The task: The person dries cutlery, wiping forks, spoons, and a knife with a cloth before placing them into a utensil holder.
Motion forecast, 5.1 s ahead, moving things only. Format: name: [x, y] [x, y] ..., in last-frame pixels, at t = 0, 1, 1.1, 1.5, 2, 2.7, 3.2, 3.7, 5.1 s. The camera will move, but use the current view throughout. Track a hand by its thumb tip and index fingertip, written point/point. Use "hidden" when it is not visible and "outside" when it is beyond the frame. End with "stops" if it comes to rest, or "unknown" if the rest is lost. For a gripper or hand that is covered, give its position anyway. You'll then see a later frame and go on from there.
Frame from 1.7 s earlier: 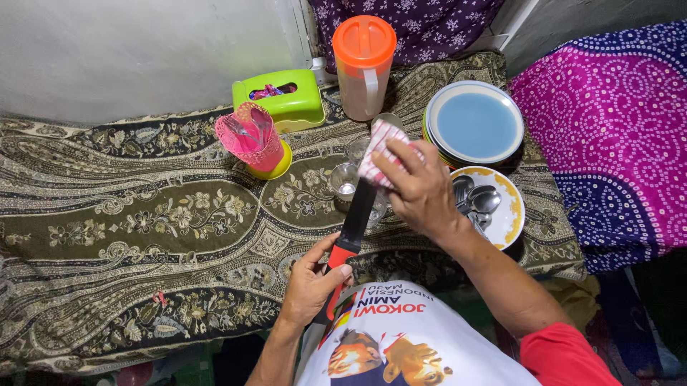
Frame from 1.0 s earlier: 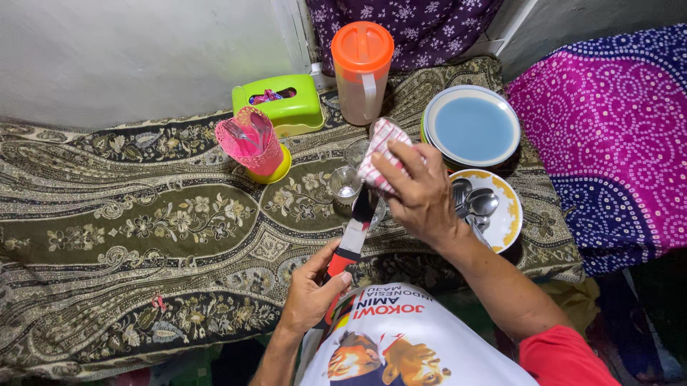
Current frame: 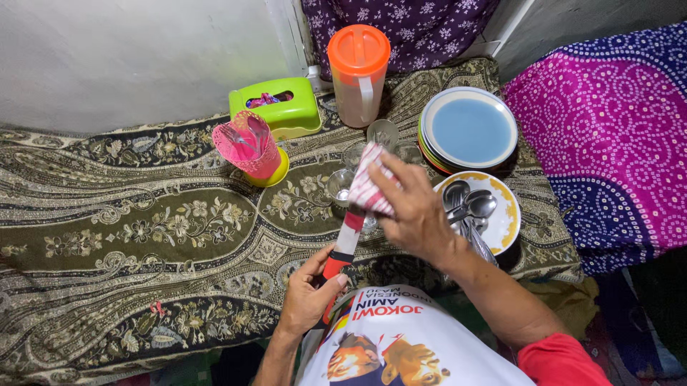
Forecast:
kitchen knife with red and black handle: [348, 238] [347, 235] [350, 234] [347, 223] [345, 220] [335, 217] [345, 218] [362, 218] [318, 237]
red and white checked cloth: [372, 180] [365, 180] [376, 162] [380, 158] [353, 213] [347, 210] [361, 213] [375, 216] [344, 166]
left hand: [344, 279]/[338, 245] [342, 275]/[338, 241] [342, 277]/[338, 242] [344, 265]/[335, 230] [343, 257]/[337, 223] [335, 256]/[331, 223] [340, 254]/[340, 222] [354, 253]/[356, 221] [303, 269]/[309, 236]
right hand: [382, 210]/[374, 166] [375, 213]/[363, 172] [379, 196]/[376, 152] [391, 188]/[386, 149] [363, 242]/[338, 215] [361, 240]/[338, 215] [372, 241]/[349, 216] [386, 245]/[365, 215] [345, 203]/[334, 170]

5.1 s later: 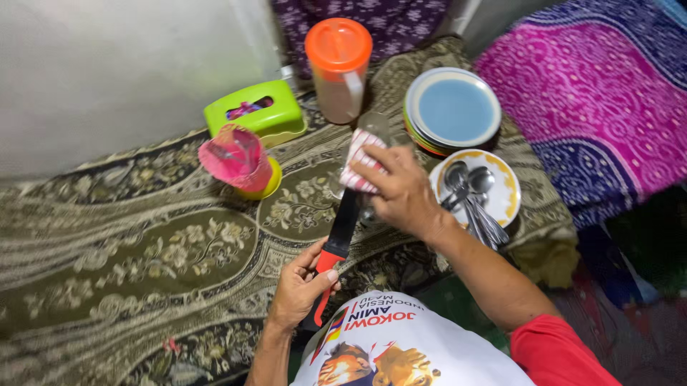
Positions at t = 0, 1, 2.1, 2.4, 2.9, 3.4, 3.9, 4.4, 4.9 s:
kitchen knife with red and black handle: [340, 237] [337, 250] [332, 234] [330, 244] [299, 209] [279, 214] [274, 186] [276, 179] [231, 132]
red and white checked cloth: [363, 161] [383, 136] [339, 224] [372, 143] [325, 230] [342, 219] [349, 236] [329, 205] [307, 152]
left hand: [333, 272]/[330, 237] [342, 297]/[332, 264] [339, 278]/[311, 254] [336, 278]/[308, 255] [321, 250]/[320, 228] [291, 241]/[298, 223] [279, 208]/[287, 191] [273, 199]/[275, 174] [230, 135]/[230, 125]
right hand: [368, 198]/[354, 166] [396, 162]/[377, 138] [355, 252]/[330, 234] [373, 177]/[365, 151] [344, 257]/[321, 235] [359, 239]/[339, 223] [346, 244]/[334, 213] [338, 227]/[317, 189] [299, 158]/[295, 129]

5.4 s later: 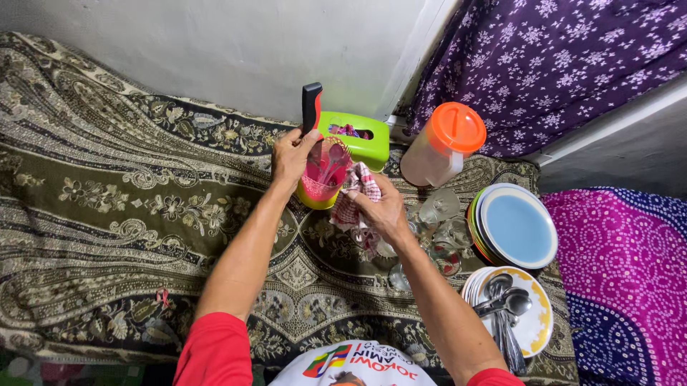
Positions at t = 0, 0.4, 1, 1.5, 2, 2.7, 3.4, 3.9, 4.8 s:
red and white checked cloth: [355, 200] [348, 197] [363, 214] [414, 239] [529, 343] outside outside [599, 383] [613, 366]
metal spoon: hidden hidden hidden hidden hidden hidden hidden [519, 326] [532, 355]
left hand: [316, 133]/[318, 133] [308, 129]/[311, 131] [297, 135]/[274, 116] [393, 232]/[407, 221] [481, 321]/[488, 313] [493, 326]/[509, 314] [491, 322]/[493, 315] [505, 325]/[506, 320] [524, 364]/[526, 352]
right hand: [352, 194]/[357, 174] [345, 188]/[351, 171] [364, 205]/[367, 192] [411, 246]/[419, 225] [542, 331]/[549, 312] [602, 379]/[600, 360] [608, 377]/[607, 359] [602, 375]/[611, 362] [590, 375]/[611, 361]

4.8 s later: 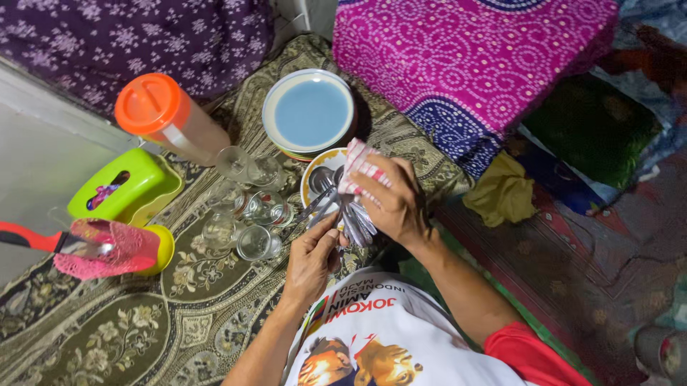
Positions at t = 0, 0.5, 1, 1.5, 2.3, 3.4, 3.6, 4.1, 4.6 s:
red and white checked cloth: [363, 172] [388, 174] [382, 200] [395, 196] [350, 196] [364, 194] [350, 210] [337, 220] [348, 210]
metal spoon: [340, 214] [358, 218] [363, 227] [337, 218] [343, 234] [341, 229] [339, 239] [330, 250] [337, 245]
left hand: [334, 232]/[341, 214] [350, 239]/[358, 221] [349, 247]/[359, 229] [340, 235]/[351, 230] [342, 247]/[345, 224] [332, 248]/[335, 235] [331, 242]/[332, 230] [319, 231]/[320, 254] [325, 233]/[325, 255]
right hand: [362, 194]/[352, 174] [383, 197]/[377, 177] [382, 205]/[387, 175] [398, 196]/[398, 166] [350, 215]/[341, 189] [365, 206]/[355, 181] [357, 227]/[343, 205] [350, 237]/[327, 223] [359, 227]/[334, 214]

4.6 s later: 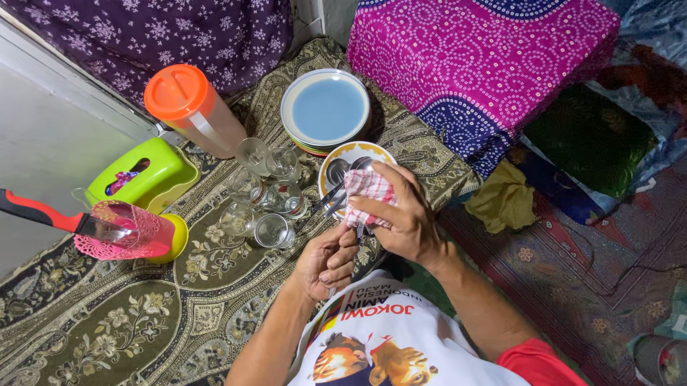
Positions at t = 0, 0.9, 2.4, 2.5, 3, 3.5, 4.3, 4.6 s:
red and white checked cloth: [367, 197] [370, 194] [378, 221] [376, 225] [375, 246] [377, 254] [377, 173] [385, 165]
metal spoon: [352, 234] [359, 232] [351, 197] [354, 201] [354, 191] [308, 168] [354, 206] [358, 205]
left hand: [341, 221]/[340, 242] [351, 225]/[356, 245] [335, 187]/[332, 180] [339, 189]/[335, 183] [335, 172]/[332, 166] [314, 165]/[324, 165] [351, 209]/[364, 212] [351, 214]/[363, 204]
right hand: [376, 216]/[355, 199] [375, 204]/[370, 174] [363, 218]/[364, 197] [362, 219]/[360, 199] [362, 229]/[356, 216] [358, 241]/[360, 222] [390, 185]/[377, 164] [390, 182]/[380, 159]

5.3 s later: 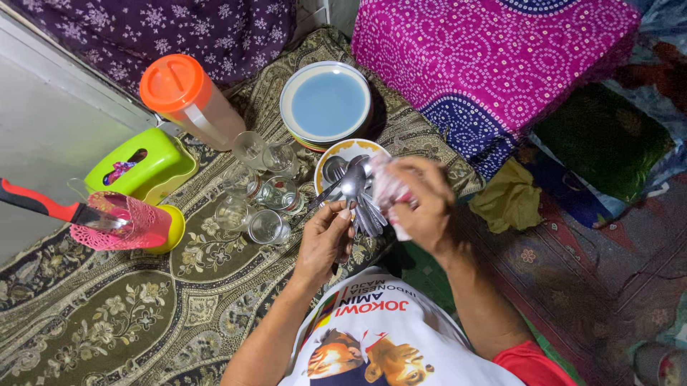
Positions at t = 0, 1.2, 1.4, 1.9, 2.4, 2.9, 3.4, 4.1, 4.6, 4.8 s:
red and white checked cloth: [391, 189] [346, 203] [331, 223] [372, 184] [383, 183] [357, 180] stops
metal spoon: [351, 202] [343, 225] [327, 191] [296, 185] [273, 212] [126, 246] [29, 228] [83, 216] [71, 214] [71, 214]
left hand: [347, 213]/[354, 209] [342, 207]/[350, 193] [302, 193]/[331, 189] [296, 190]/[301, 183] [280, 214]/[287, 207] [150, 248]/[142, 238] [46, 232]/[39, 225] [108, 220]/[108, 218] [92, 219]/[85, 208] [146, 216]/[140, 202]
right hand: [405, 197]/[396, 169] [356, 218]/[343, 189] [341, 234]/[326, 209] [373, 185]/[367, 159] [313, 207]/[305, 189] [161, 233]/[149, 225] [56, 221]/[45, 216] [109, 208]/[109, 199] [125, 206]/[126, 196] [161, 198]/[156, 185]

